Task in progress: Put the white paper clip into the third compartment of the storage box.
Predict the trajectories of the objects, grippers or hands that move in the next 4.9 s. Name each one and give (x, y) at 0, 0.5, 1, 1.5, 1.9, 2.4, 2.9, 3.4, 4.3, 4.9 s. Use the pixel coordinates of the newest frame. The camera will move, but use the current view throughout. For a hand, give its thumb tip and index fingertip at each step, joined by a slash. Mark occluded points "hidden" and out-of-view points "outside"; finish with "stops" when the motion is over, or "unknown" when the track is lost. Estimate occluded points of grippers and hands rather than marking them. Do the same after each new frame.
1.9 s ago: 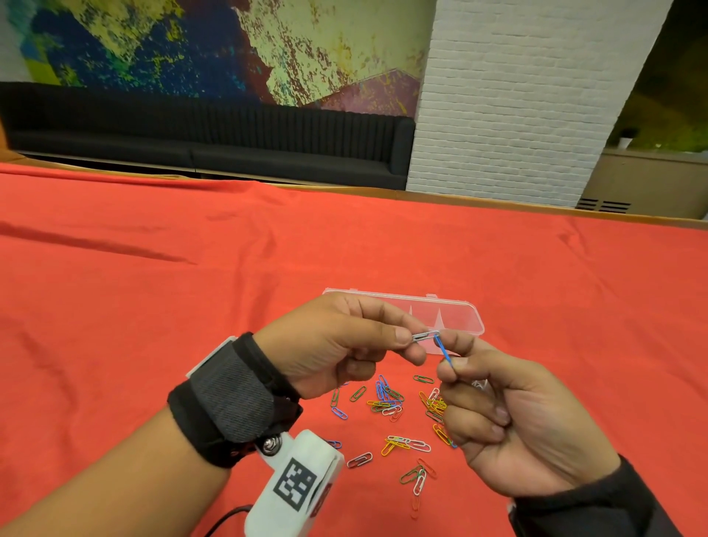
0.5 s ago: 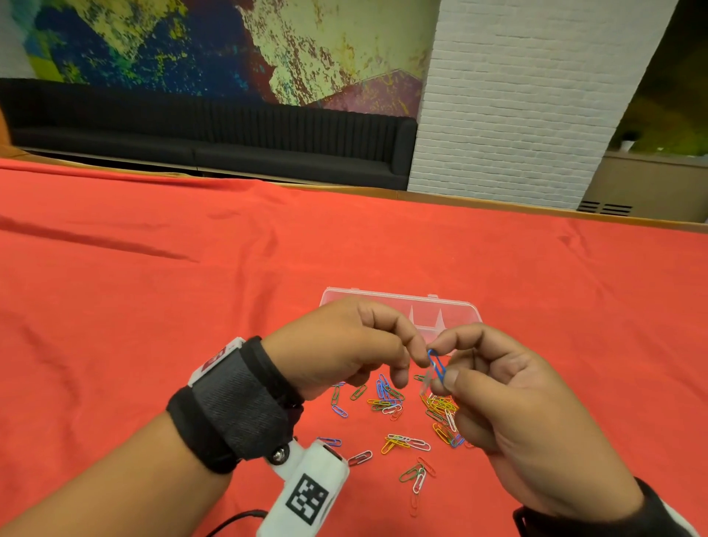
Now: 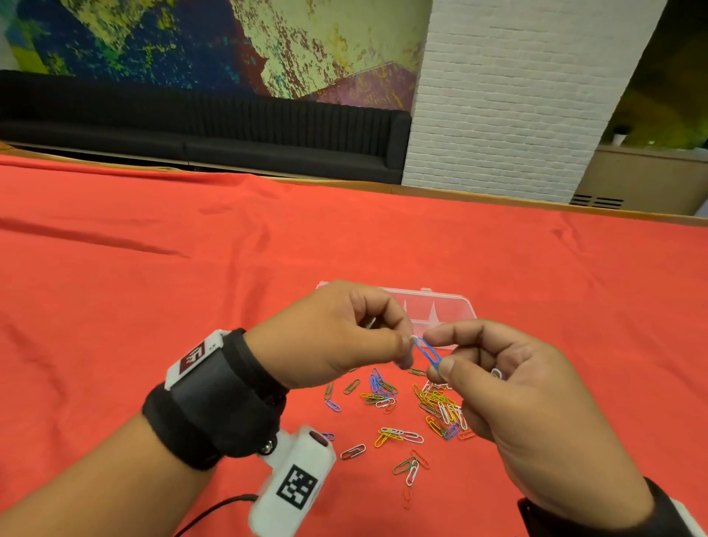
blue paper clip: (428, 353) (443, 343) (443, 342) (435, 337) (437, 348) (446, 360) (441, 352) (442, 338) (452, 348) (430, 274)
pair of white paper clips: (413, 339) (429, 340) (429, 337) (428, 334) (428, 331) (439, 346) (432, 339) (437, 328) (441, 341) (299, 299)
pair of white paper clips: (497, 373) (498, 369) (500, 364) (501, 360) (500, 364) (502, 362) (505, 360) hidden hidden hidden
left hand: (408, 345)/(409, 351) (412, 343)/(419, 346) (420, 339)/(429, 346) (408, 342)/(412, 338) (414, 337)/(418, 335) (425, 348)/(430, 345) (422, 340)/(423, 342) (432, 335)/(436, 330) (425, 347)/(433, 344) (303, 292)/(305, 291)
right hand: (447, 367)/(425, 337) (455, 357)/(441, 331) (447, 363)/(431, 346) (437, 350)/(431, 332) (439, 373)/(423, 326) (447, 369)/(440, 343) (450, 354)/(434, 340) (447, 348)/(439, 343) (463, 370)/(458, 389) (433, 276)/(445, 286)

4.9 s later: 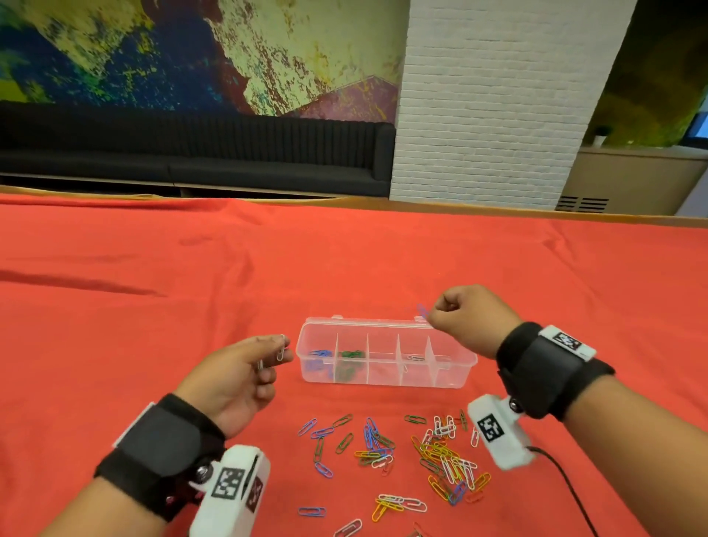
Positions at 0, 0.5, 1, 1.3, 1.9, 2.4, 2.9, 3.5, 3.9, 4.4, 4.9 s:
pair of white paper clips: (280, 351) (272, 367) (315, 365) (306, 363) (346, 392) hidden hidden hidden hidden hidden hidden
pair of white paper clips: hidden hidden (457, 329) (441, 323) hidden hidden hidden hidden hidden hidden hidden
green paper clip: (464, 420) (464, 420) (464, 420) (464, 420) (464, 420) (465, 417) (479, 409) stops
green paper clip: (415, 420) (415, 420) (415, 420) (415, 420) (415, 420) (415, 420) hidden hidden hidden (368, 414) (317, 402)
left hand: (284, 343)/(286, 341) (283, 349)/(288, 349) (301, 340)/(326, 349) (290, 335)/(320, 348) (342, 396)/(350, 385) (422, 328)/(421, 335) (421, 419)/(414, 415) (381, 413)/(392, 408) (395, 402)/(406, 408) (370, 392)/(389, 403) (320, 395)/(338, 397)
right hand: (425, 314)/(439, 326) (387, 302)/(379, 312) (471, 262)/(435, 319) (435, 316)/(423, 316) (398, 344)/(402, 345) (472, 407)/(458, 408) (483, 422)/(483, 419) (497, 394)/(477, 387) (500, 438)/(502, 441) (494, 403)/(488, 406) (458, 411)/(446, 412)

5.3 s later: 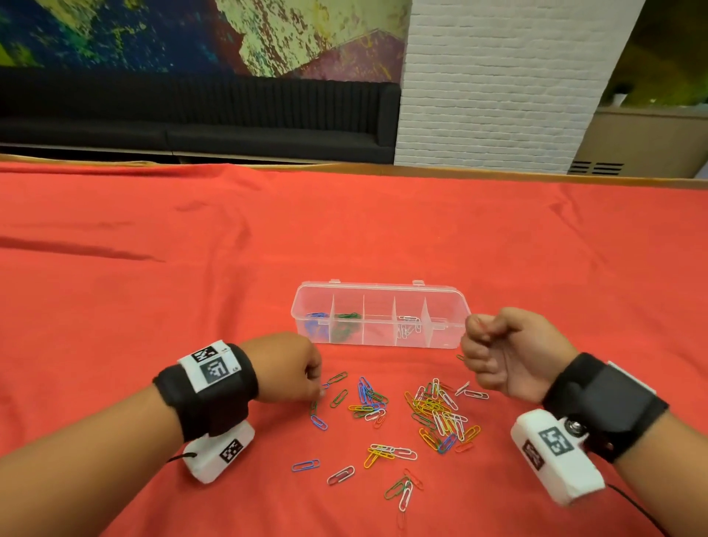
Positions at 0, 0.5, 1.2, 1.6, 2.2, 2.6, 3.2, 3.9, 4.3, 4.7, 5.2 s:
white paper clip: (374, 414) (374, 414) (374, 414) (374, 414) (374, 414) (374, 414) (372, 406) (384, 381) (387, 382) (382, 376) (396, 352)
red paper clip: hidden hidden hidden hidden hidden hidden hidden (378, 365) (382, 363) (389, 363) (399, 346)
white paper clip: (341, 475) (341, 475) (341, 475) (341, 475) (341, 475) (341, 475) (341, 475) (326, 401) hidden hidden hidden
left hand: (321, 388)/(309, 384) (357, 460)/(354, 445) (366, 414)/(360, 410) (383, 419)/(386, 413) (322, 406)/(328, 401) (344, 478)/(346, 453) (322, 449)/(320, 449) (357, 391)/(347, 386) (375, 384)/(364, 393) (385, 386)/(376, 381) (367, 383)/(368, 391)
right hand: (488, 335)/(487, 337) (425, 394)/(443, 406) (449, 368)/(456, 366) (442, 289)/(426, 293) (406, 373)/(396, 376) (375, 425)/(383, 415) (377, 407)/(391, 401) (378, 360)/(374, 355) (391, 358)/(383, 353) (396, 358)/(392, 353) (403, 353)/(404, 345)

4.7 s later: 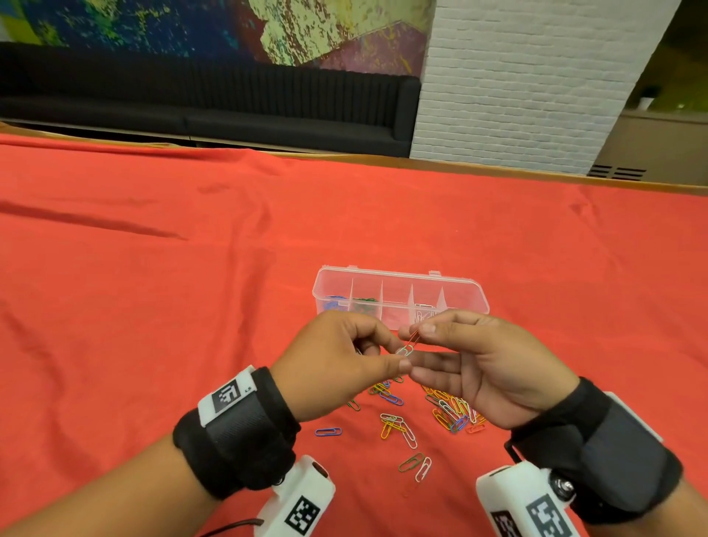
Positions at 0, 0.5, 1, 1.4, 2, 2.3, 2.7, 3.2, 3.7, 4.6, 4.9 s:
white paper clip: (404, 352) (419, 330) (404, 348) (392, 326) (366, 316) (359, 328) (360, 327) (348, 318) (369, 315) (368, 335) (392, 325)
red paper clip: (414, 338) (424, 323) (415, 341) (403, 337) (467, 289) hidden hidden hidden hidden hidden hidden
left hand: (408, 360)/(399, 355) (391, 356)/(392, 364) (401, 357)/(391, 365) (391, 338)/(384, 342) (366, 327)/(369, 331) (359, 335)/(363, 342) (357, 333)/(361, 339) (346, 323)/(348, 330) (369, 326)/(366, 329) (356, 336)/(395, 312) (386, 323)/(399, 304)
right hand: (422, 333)/(416, 329) (428, 330)/(428, 322) (420, 339)/(422, 333) (406, 352)/(405, 348) (479, 295)/(471, 291) (451, 281)/(442, 276) (430, 292)/(426, 296) (425, 300)/(422, 304) (401, 275)/(404, 278) (370, 342)/(361, 328) (399, 328)/(396, 314)

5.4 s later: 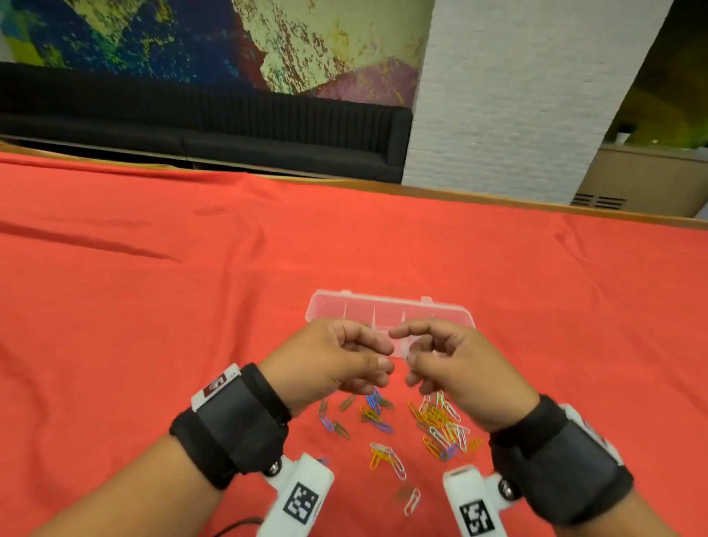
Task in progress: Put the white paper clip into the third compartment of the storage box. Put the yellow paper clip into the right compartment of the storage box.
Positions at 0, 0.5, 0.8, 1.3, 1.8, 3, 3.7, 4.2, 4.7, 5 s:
white paper clip: (417, 338) (444, 326) (458, 320) hidden hidden hidden hidden hidden hidden hidden
yellow paper clip: (370, 413) (370, 413) (370, 413) (370, 413) hidden (336, 355) (352, 360) (350, 354) (347, 351) (346, 357)
blue paper clip: hidden hidden hidden hidden hidden (343, 357) (359, 372) (360, 365) (362, 362) (366, 359)
left hand: (388, 367)/(389, 353) outside outside (394, 312)/(385, 317) (365, 416)/(364, 409) (329, 364)/(335, 362) (343, 363)/(349, 358) (340, 356)/(348, 352) (336, 349)/(351, 349) (336, 356)/(356, 357)
right hand: (414, 359)/(393, 340) (454, 360)/(436, 354) (459, 320)/(455, 314) (438, 331)/(433, 331) (389, 398)/(394, 394) (352, 367)/(341, 344) (364, 359)/(361, 354) (360, 375)/(353, 352) (362, 382)/(356, 349) (380, 362)/(375, 344)

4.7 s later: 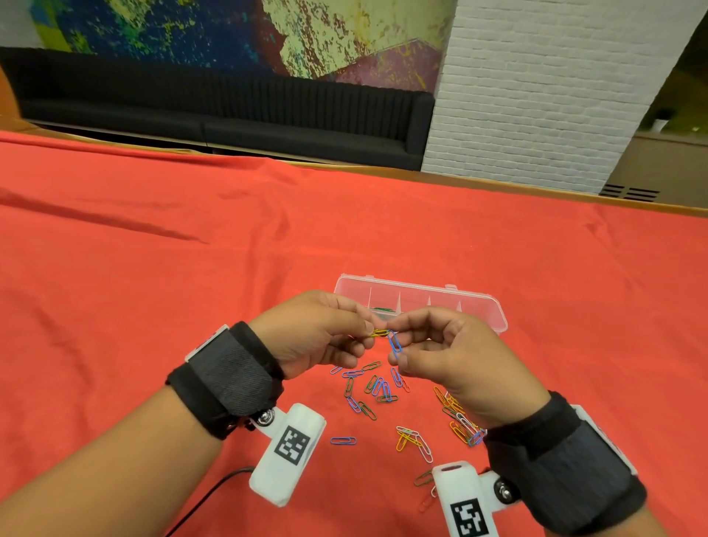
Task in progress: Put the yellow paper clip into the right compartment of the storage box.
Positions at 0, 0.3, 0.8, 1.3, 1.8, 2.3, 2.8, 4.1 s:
yellow paper clip: (379, 332) (379, 339) (391, 336) (405, 331) (406, 328) (409, 327) (416, 331) (333, 307)
blue paper clip: (395, 343) (399, 341) (407, 336) (408, 328) (412, 335) (410, 326) (421, 334) hidden
left hand: (368, 330)/(383, 330) (369, 336)/(388, 339) (388, 335)/(388, 336) (400, 332)/(404, 329) (400, 328)/(402, 334) (402, 330)/(403, 326) (413, 334)/(411, 330) (332, 315)/(331, 311)
right hand: (395, 363)/(390, 331) (412, 344)/(408, 326) (421, 332)/(417, 322) (410, 341)/(405, 327) (417, 354)/(408, 336) (415, 344)/(405, 327) (419, 345)/(402, 317) (362, 280)/(359, 270)

